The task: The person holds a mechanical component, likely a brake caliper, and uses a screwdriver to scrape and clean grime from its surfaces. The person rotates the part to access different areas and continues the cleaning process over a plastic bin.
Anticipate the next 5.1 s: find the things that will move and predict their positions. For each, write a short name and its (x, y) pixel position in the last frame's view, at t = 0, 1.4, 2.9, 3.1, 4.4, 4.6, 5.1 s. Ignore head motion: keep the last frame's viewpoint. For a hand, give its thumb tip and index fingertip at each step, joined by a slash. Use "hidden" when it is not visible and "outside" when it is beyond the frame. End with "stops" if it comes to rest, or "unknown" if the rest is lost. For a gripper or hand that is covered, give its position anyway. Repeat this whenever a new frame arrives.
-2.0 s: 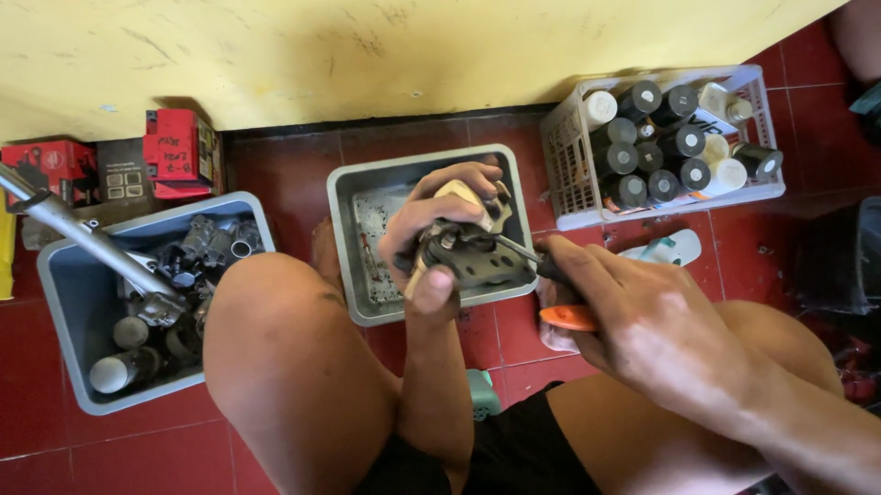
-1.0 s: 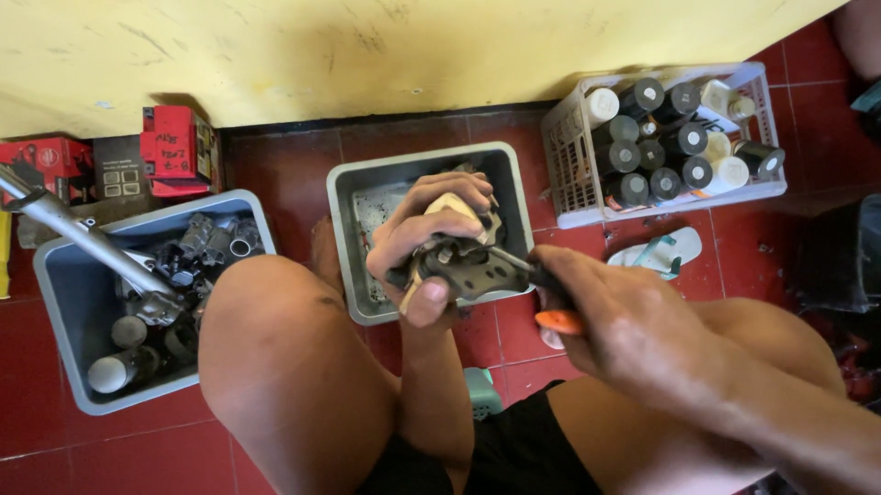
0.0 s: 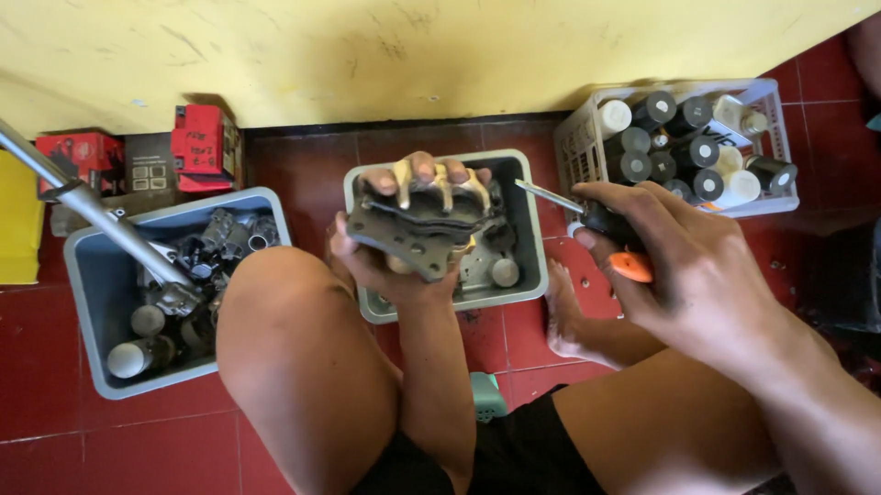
gold brake caliper with dark bracket: (424, 220) (470, 256) (416, 245) (433, 249) (470, 235) (520, 249) (442, 225)
black-handled flathead screwdriver: (586, 212) (579, 284) (550, 271) (548, 264) hidden hidden (541, 255)
orange-handled cleaning brush: (636, 267) (639, 352) (614, 326) (605, 315) (593, 304) (636, 286) (830, 319)
left hand: (344, 222)/(396, 199) (400, 256)/(435, 199) (334, 252)/(373, 214) (352, 254)/(399, 202) (414, 195)/(476, 178) (469, 203)/(522, 184) (367, 205)/(415, 170)
right hand: (590, 246)/(588, 193) (611, 340)/(590, 269) (571, 306)/(560, 255) (568, 298)/(558, 248) (556, 312)/(571, 286) (582, 262)/(606, 263) (723, 238)/(706, 251)

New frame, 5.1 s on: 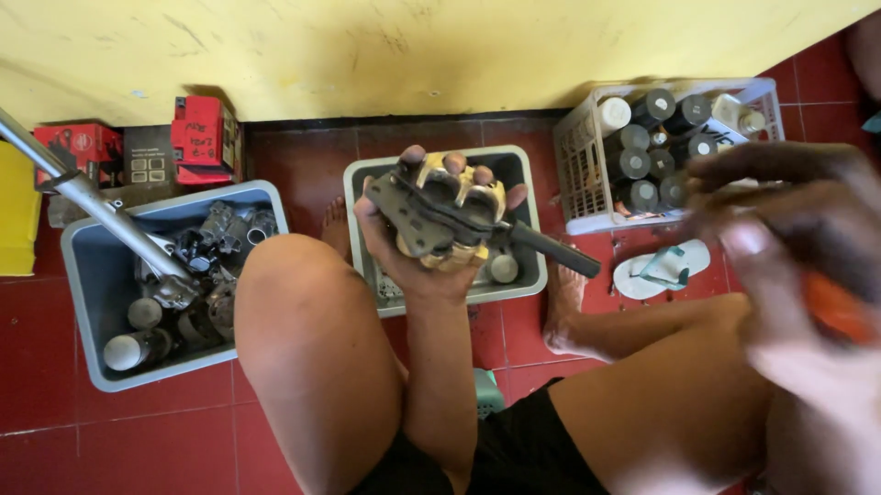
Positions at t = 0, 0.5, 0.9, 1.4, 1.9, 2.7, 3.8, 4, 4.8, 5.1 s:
gold brake caliper with dark bracket: (440, 213) (452, 215) (435, 214) (439, 223) (449, 224) (445, 197) (500, 190) (442, 184) (429, 199) (431, 197)
black-handled flathead screwdriver: (540, 243) (534, 243) (538, 257) (544, 275) (543, 293) (580, 226) (698, 156) (598, 233) (517, 285) (515, 279)
orange-handled cleaning brush: (826, 300) (604, 288) (611, 298) (618, 312) (594, 330) (617, 259) (723, 227) (664, 287) (594, 350) (592, 335)
left hand: (366, 193)/(414, 158) (373, 197)/(423, 161) (361, 203)/(407, 161) (363, 212)/(423, 176) (385, 184)/(451, 185) (388, 228)/(390, 148) (424, 179)/(504, 141) (373, 197)/(434, 138) (362, 227)/(434, 162) (360, 225)/(422, 159)
right hand: (720, 222)/(703, 236) (546, 300)/(548, 239) (541, 290)/(551, 256) (539, 295)/(555, 271) (551, 330)/(551, 284) (563, 259)/(551, 258) (651, 185)/(653, 157) (597, 268)/(608, 215) (535, 314)/(527, 274) (528, 316)/(523, 264)

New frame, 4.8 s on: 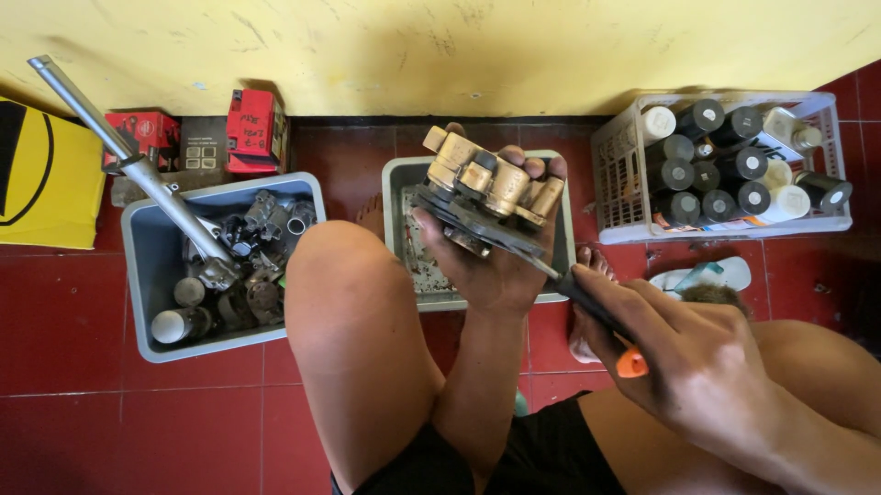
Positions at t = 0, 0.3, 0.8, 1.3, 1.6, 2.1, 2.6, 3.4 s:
gold brake caliper with dark bracket: (485, 194) (486, 192) (496, 195) (518, 225) (517, 230) (513, 221) (498, 220) (487, 212)
black-handled flathead screwdriver: (567, 283) (564, 277) (552, 278) (588, 297) (600, 301) (590, 307) (584, 301) (557, 299)
orange-handled cleaning brush: (644, 353) (643, 338) (614, 340) (641, 319) (640, 313) (638, 326) (646, 318) (602, 304)
left hand: (416, 217)/(492, 158) (415, 216)/(480, 154) (434, 233)/(495, 151) (445, 278)/(521, 151) (429, 251)/(521, 172) (387, 238)/(481, 163) (423, 212)/(468, 159) (410, 215)/(455, 159)
right hand: (583, 314)/(579, 272) (575, 316)/(575, 263) (557, 308)/(556, 271) (562, 321)/(563, 309) (558, 324)/(576, 316) (565, 326)/(574, 273) (565, 329)/(568, 273) (533, 314)/(573, 320)

